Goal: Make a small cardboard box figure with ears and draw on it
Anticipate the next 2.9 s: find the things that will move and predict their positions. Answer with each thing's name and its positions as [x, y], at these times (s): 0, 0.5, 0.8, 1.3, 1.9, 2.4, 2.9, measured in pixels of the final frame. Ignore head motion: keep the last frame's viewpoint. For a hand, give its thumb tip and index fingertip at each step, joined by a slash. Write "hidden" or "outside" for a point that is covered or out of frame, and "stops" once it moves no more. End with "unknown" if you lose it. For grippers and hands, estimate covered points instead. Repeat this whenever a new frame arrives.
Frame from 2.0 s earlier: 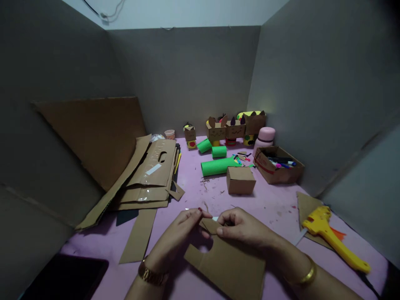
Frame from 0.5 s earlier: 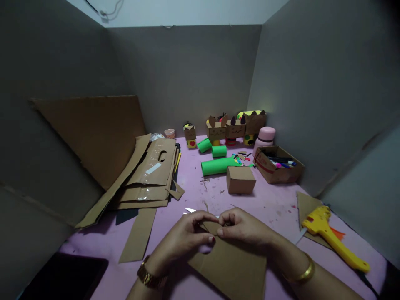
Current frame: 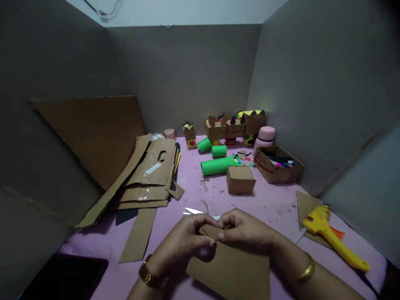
notched brown cardboard sheet: [233, 267] [231, 265] [232, 267] [232, 267] [232, 269] [185, 196] [183, 212]
white-handled scissors: [215, 218] [215, 218] [215, 218] [215, 218] [215, 218] [216, 223] [246, 216]
small ear-shaped cardboard cutout: [211, 231] [213, 227] [211, 229] [211, 228] [214, 235] [162, 207] [156, 233]
left hand: [214, 246]/[219, 229] [214, 225]/[211, 227] [218, 243]/[216, 224] [219, 241]/[215, 224] [217, 238]/[210, 235] [164, 210]/[156, 214] [159, 235]/[154, 241]
right hand: [216, 240]/[225, 239] [215, 234]/[223, 238] [217, 236]/[225, 237] [217, 236]/[224, 237] [214, 236]/[221, 239] [231, 237]/[222, 224] [238, 236]/[237, 221]

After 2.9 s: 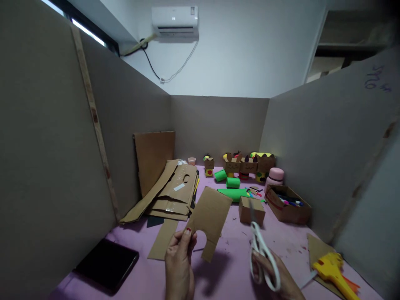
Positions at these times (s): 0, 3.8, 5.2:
notched brown cardboard sheet: [209, 217] [237, 232] [241, 239]
white-handled scissors: [258, 238] hidden [234, 247]
small ear-shaped cardboard cutout: [190, 227] [216, 243] [219, 225]
left hand: [192, 229]/[189, 231] [222, 247]/[219, 253] [218, 225]/[217, 232]

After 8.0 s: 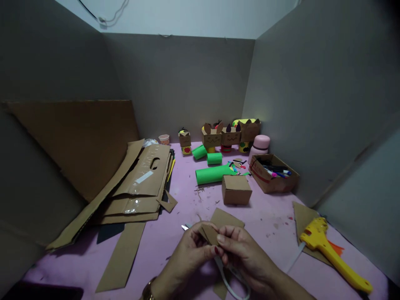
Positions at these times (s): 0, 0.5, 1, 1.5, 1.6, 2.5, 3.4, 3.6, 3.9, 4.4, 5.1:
white-handled scissors: [219, 262] [219, 262] [219, 262] [219, 262] [219, 262] [219, 262] [212, 245] [231, 221] [221, 209] [207, 205] [221, 204]
small ear-shaped cardboard cutout: [211, 233] [212, 232] [211, 230] [211, 231] [212, 231] [213, 232] [186, 211] [182, 209] [183, 210] [200, 222] [191, 220]
left hand: [222, 251]/[218, 233] [218, 250]/[214, 222] [213, 229]/[212, 235] [213, 230]/[212, 239] [214, 229]/[214, 234] [217, 235]/[215, 238] [189, 214]/[185, 213] [185, 213]/[180, 212] [187, 215]/[184, 212] [202, 227]/[203, 223] [194, 220]/[195, 223]
right hand: [215, 235]/[218, 242] [217, 233]/[218, 240] [214, 239]/[211, 227] [215, 238]/[208, 231] [214, 239]/[210, 227] [214, 235]/[222, 238] [222, 262]/[215, 249] [226, 246]/[222, 227] [204, 226]/[216, 204] [203, 224]/[206, 199] [208, 221]/[213, 203]

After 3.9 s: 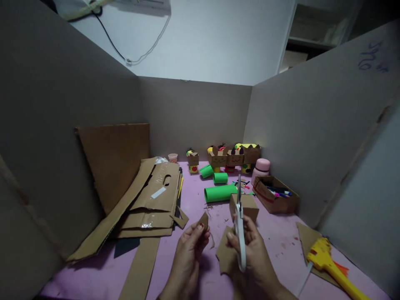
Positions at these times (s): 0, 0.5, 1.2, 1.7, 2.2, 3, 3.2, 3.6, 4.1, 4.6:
white-handled scissors: [239, 218] [226, 216] [237, 215] [224, 243] [223, 242] [223, 241] [226, 233] [237, 224] [228, 240] [226, 240]
small ear-shaped cardboard cutout: [203, 222] [218, 232] [210, 231] [207, 227] [208, 230] [207, 228] [204, 227] [216, 235] [213, 233] [210, 232]
left hand: [207, 225]/[203, 223] [222, 236]/[221, 235] [213, 230]/[214, 234] [207, 227]/[209, 231] [208, 229]/[210, 231] [208, 228]/[208, 228] [206, 226]/[206, 222] [219, 237]/[218, 242] [213, 233]/[212, 238] [210, 230]/[212, 234]
right hand: [225, 234]/[232, 217] [221, 235]/[223, 212] [226, 232]/[228, 217] [228, 268]/[218, 233] unknown

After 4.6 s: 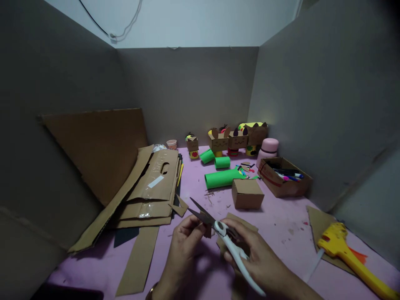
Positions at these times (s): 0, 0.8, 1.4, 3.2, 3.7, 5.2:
white-handled scissors: [224, 232] [223, 231] [227, 229] [223, 235] [219, 237] [234, 238]
small ear-shaped cardboard cutout: [206, 225] [206, 225] [221, 249] [196, 219] [196, 221] [205, 224]
left hand: [206, 223]/[208, 227] [207, 223]/[208, 227] [230, 254]/[234, 254] [201, 218]/[198, 215] [202, 222]/[201, 220] [207, 223]/[210, 222]
right hand: [225, 258]/[216, 229] [224, 257]/[215, 229] [228, 250]/[217, 225] [222, 259]/[216, 226] [220, 267]/[214, 233] [241, 264]/[225, 230]

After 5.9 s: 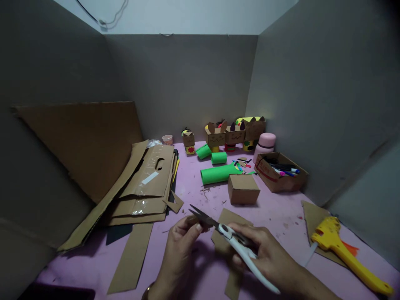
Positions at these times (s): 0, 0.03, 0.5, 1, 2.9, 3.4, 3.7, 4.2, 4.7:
white-handled scissors: [229, 236] [229, 234] [228, 233] [228, 233] [227, 217] [229, 219] [226, 226] [225, 235] [228, 236]
small ear-shaped cardboard cutout: [200, 223] [199, 222] [192, 217] [193, 217] [215, 232] [215, 228] [198, 218] [203, 221] [205, 223]
left hand: [203, 224]/[205, 222] [203, 224]/[204, 223] [197, 218]/[199, 217] [197, 218]/[199, 218] [225, 242]/[226, 245] [220, 232]/[221, 237] [200, 220]/[202, 224] [205, 223]/[207, 226] [207, 226]/[209, 229]
right hand: [233, 262]/[219, 238] [232, 259]/[220, 235] [231, 258]/[219, 228] [233, 258]/[219, 231] [219, 240]/[221, 211] [218, 237]/[224, 211] [226, 253]/[220, 220] [230, 265]/[217, 230] [233, 265]/[219, 241]

